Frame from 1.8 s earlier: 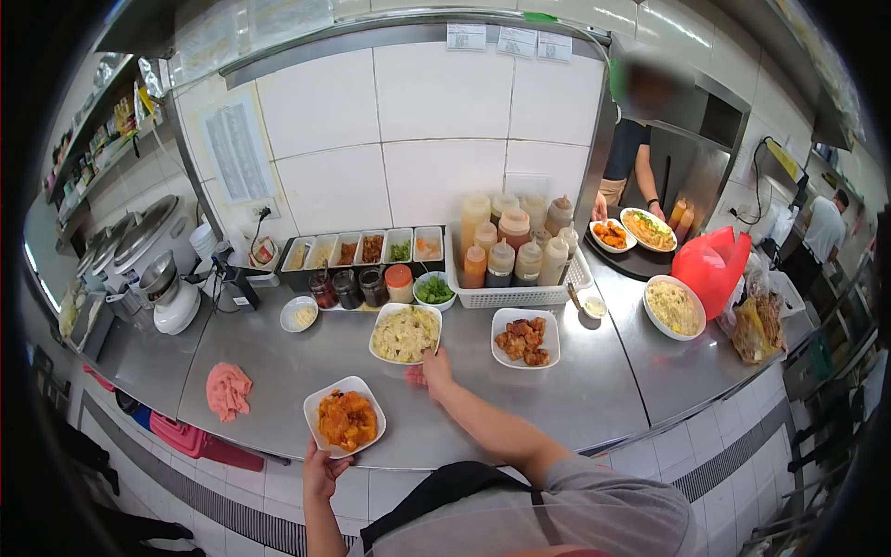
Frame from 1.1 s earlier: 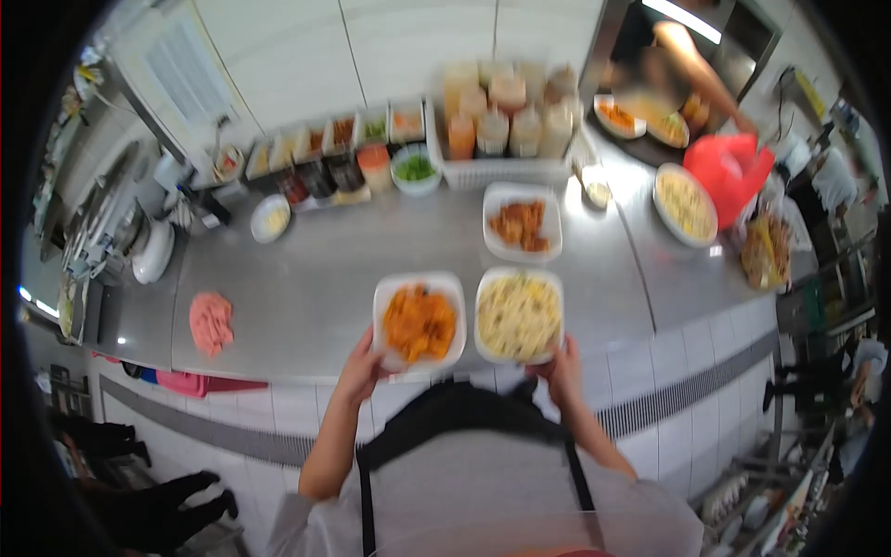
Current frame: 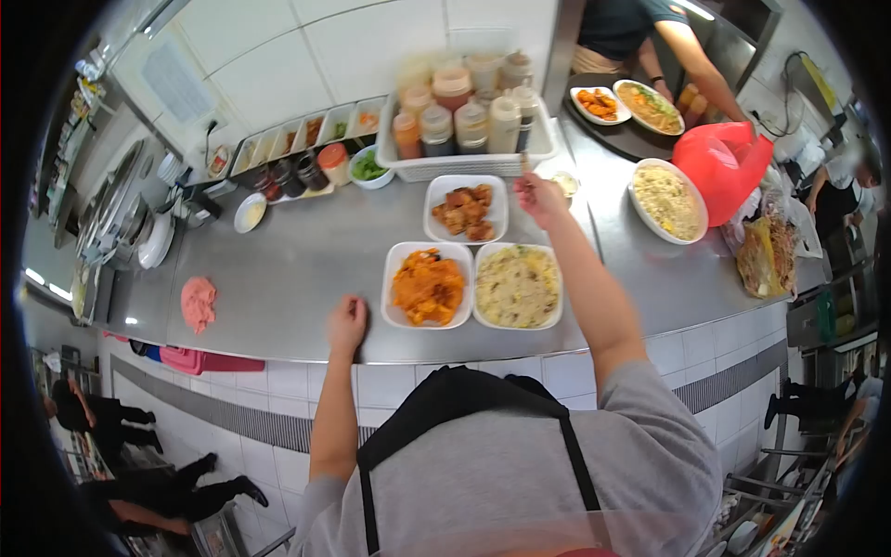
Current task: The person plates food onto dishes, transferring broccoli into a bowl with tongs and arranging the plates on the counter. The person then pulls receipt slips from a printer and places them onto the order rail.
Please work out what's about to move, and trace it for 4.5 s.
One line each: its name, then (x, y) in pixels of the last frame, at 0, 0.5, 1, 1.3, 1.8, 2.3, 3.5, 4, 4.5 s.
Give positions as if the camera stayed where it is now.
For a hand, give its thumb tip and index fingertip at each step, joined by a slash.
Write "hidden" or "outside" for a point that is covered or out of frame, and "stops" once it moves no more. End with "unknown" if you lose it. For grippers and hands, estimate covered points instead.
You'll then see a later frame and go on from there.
wooden clothespin: (526, 167) (637, 196) (602, 218) (536, 302) (379, 417) (412, 380) (404, 314) hidden hidden
left hand: (359, 297)/(357, 299) (350, 301)/(343, 306) (340, 305)/(336, 310) (389, 371)/(389, 359) (387, 418)/(387, 410) (418, 384)/(417, 379) (407, 321)/(408, 320) (418, 367)/(416, 365) (453, 474)/(454, 475)
right hand: (526, 168)/(518, 177) (630, 209)/(624, 212) (602, 231)/(600, 226) (536, 319)/(524, 315) (445, 397)/(433, 391) (479, 362)/(469, 363) (483, 346)/(474, 346) (491, 318)/(482, 315) (424, 350)/(415, 357)

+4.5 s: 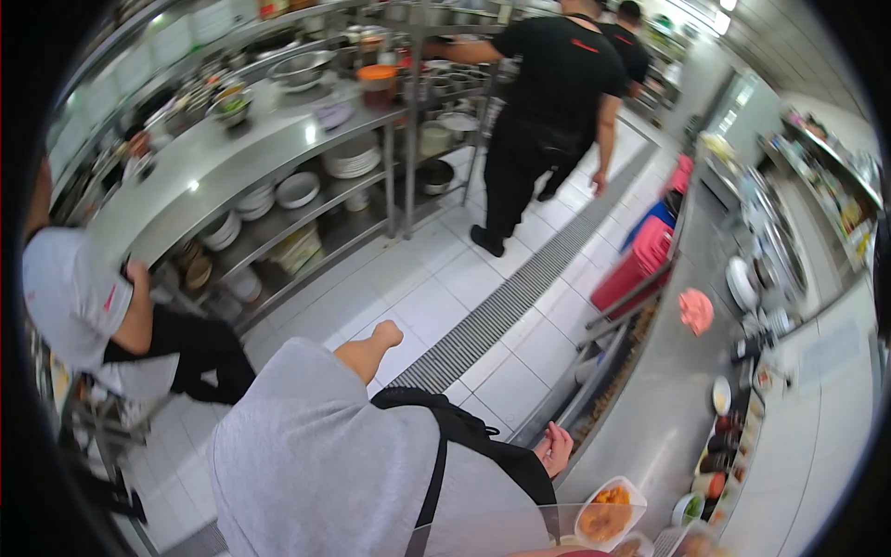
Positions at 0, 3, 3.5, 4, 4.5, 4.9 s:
steel colander of broccoli: (232, 106) (235, 109) (267, 123) stops
small white square bowl: hidden hidden (236, 174) (257, 178) (257, 183) (267, 176)
metal tongs: hidden hidden hidden hidden (439, 51) (292, 93)
left hand: (395, 331)/(391, 330) outside (243, 181)/(238, 174) (274, 187)/(272, 180) (234, 197)/(226, 200) (242, 192)/(241, 195)
right hand: (547, 434)/(551, 423) (249, 123)/(253, 122) (324, 102)/(324, 100) (442, 70)/(443, 67) (442, 53)/(449, 50) (312, 82)/(302, 74)

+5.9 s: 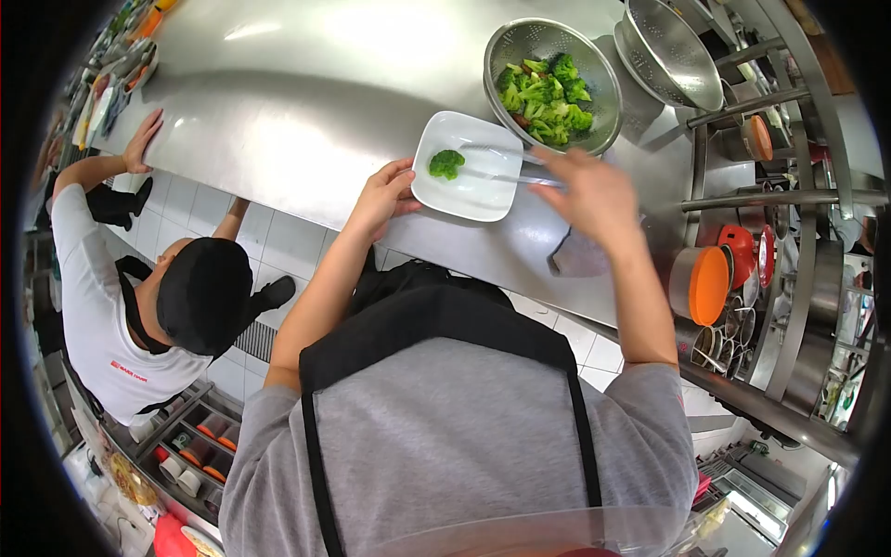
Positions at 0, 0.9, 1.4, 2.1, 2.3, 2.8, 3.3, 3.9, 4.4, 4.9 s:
metal tongs: (507, 164) (531, 160) (563, 126) (527, 171) (492, 192) (584, 135) (582, 125) (509, 180) (592, 144) (516, 173)
broccoli floret: hidden hidden hidden (474, 164) (457, 192) (446, 192) stops
left hand: (412, 169)/(417, 160) (415, 173)/(421, 152) (389, 166)/(401, 171) (392, 156)/(399, 155) (396, 161)/(399, 164) (374, 167)/(384, 176) (370, 179)/(374, 180) (358, 188)/(363, 185) (374, 165)/(375, 188) (377, 171)/(373, 192)
right hand: (545, 179)/(550, 146) (569, 168)/(559, 141) (582, 156)/(583, 126) (559, 172)/(569, 156) (514, 191)/(532, 179) (611, 146)/(618, 122) (612, 139)/(612, 112) (567, 165)/(537, 150) (617, 151)/(617, 128) (548, 154)/(547, 137)

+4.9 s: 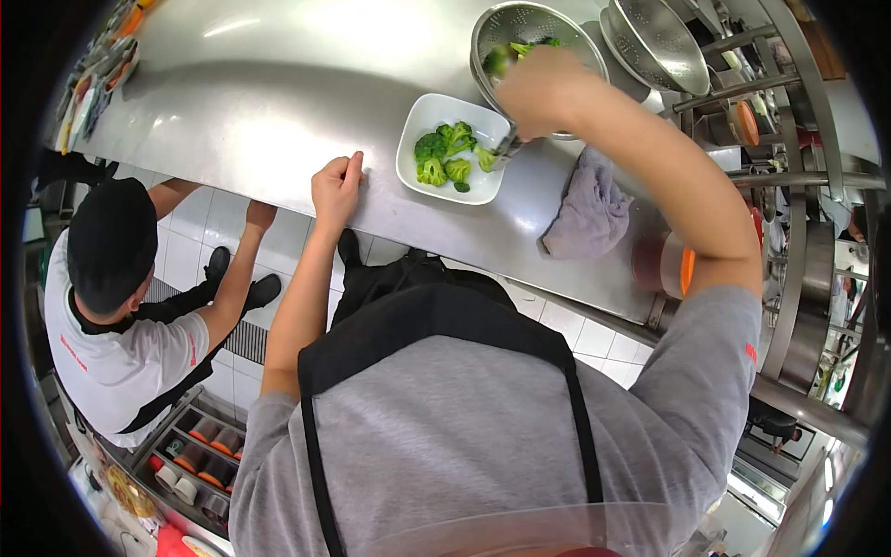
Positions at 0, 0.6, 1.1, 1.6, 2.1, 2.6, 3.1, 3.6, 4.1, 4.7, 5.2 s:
small white square bowl: (452, 149) (452, 149) (453, 149) (452, 148) (454, 148) (450, 147) (448, 148) (449, 147) (448, 148) (432, 151) (435, 160)
metal tongs: (507, 146) (599, 105) (545, 142) (545, 156) (585, 97) (532, 169) (518, 194) (506, 147) (561, 92) (496, 163) (606, 90)
broccoli floret: hidden hidden (482, 136) (461, 141) hidden hidden hidden hidden hidden hidden hidden
broccoli floret: hidden hidden hidden hidden (542, 94) (470, 126) (445, 146) (444, 152) hidden hidden hidden
left hand: (360, 151)/(356, 174) (373, 149)/(376, 144) (399, 154)/(402, 145) (399, 154)/(401, 144) (400, 155)/(402, 146) (399, 153)/(402, 144) (398, 155)/(401, 145) (399, 154)/(401, 144) (400, 162)/(400, 150) (403, 186)/(401, 173) (382, 187)/(386, 174)
right hand: (540, 126)/(538, 109) (627, 114)/(634, 95) (586, 142)/(587, 140) (580, 145)/(593, 151) (613, 108)/(608, 80) (550, 165)/(542, 182) (531, 172)/(530, 211) (552, 158)/(557, 132) (587, 102)/(600, 93) (513, 183)/(529, 164) (624, 101)/(640, 89)

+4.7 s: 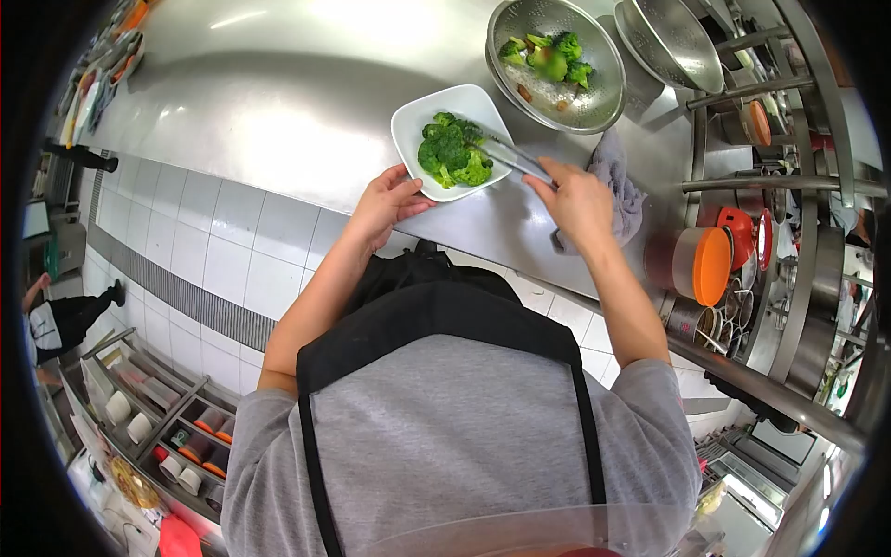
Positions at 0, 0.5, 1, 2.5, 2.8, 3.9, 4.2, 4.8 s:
metal tongs: (514, 156) (624, 86) (631, 77) (539, 186) (537, 175) (537, 158) (526, 157) (554, 145)
left hand: (419, 177)/(416, 164) (398, 177)/(401, 165) (366, 163)/(370, 152) (378, 152)/(370, 131) (380, 157)/(373, 138) (375, 158)/(370, 139) (380, 158)/(375, 139) (372, 159)/(370, 141)
right hand: (531, 177)/(547, 158) (642, 98)/(658, 86) (652, 98)/(665, 79) (577, 209)/(582, 181) (579, 197)/(577, 168) (592, 162)/(579, 138) (566, 155)/(556, 138) (608, 159)/(602, 128)

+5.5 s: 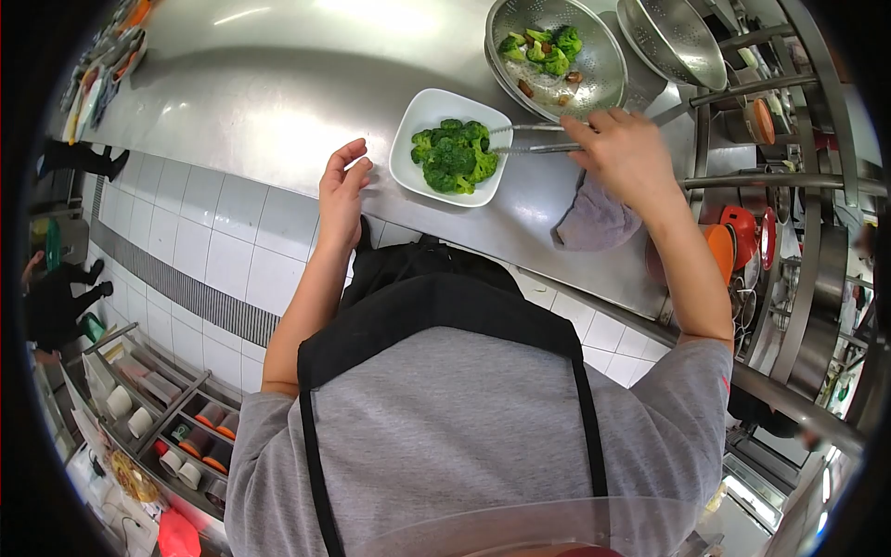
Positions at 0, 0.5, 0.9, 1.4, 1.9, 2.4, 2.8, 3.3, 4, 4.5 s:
metal tongs: (535, 138) (604, 117) (595, 81) (593, 86) (594, 92) (495, 162) (498, 155) (612, 61) (612, 46) (461, 136)
broccoli floret: hidden (564, 42) (564, 42) (564, 42) (564, 42) (564, 42) (564, 42) (564, 42) (573, 52) (417, 139)
left hand: (365, 157)/(363, 140) (365, 152)/(362, 135) (367, 154)/(365, 137) (363, 155)/(360, 138) (363, 156)/(363, 140) (365, 151)/(365, 137) (363, 156)/(362, 140) (370, 156)/(370, 140) (343, 174)/(343, 157) (336, 171)/(336, 155)
right hand: (584, 153)/(573, 119) (630, 135)/(646, 127) (609, 100)/(625, 89) (621, 104)/(637, 97) (624, 123)/(627, 100) (525, 187)/(531, 161) (529, 178)/(536, 149) (630, 80)/(645, 74) (635, 51)/(637, 35) (497, 147)/(494, 122)

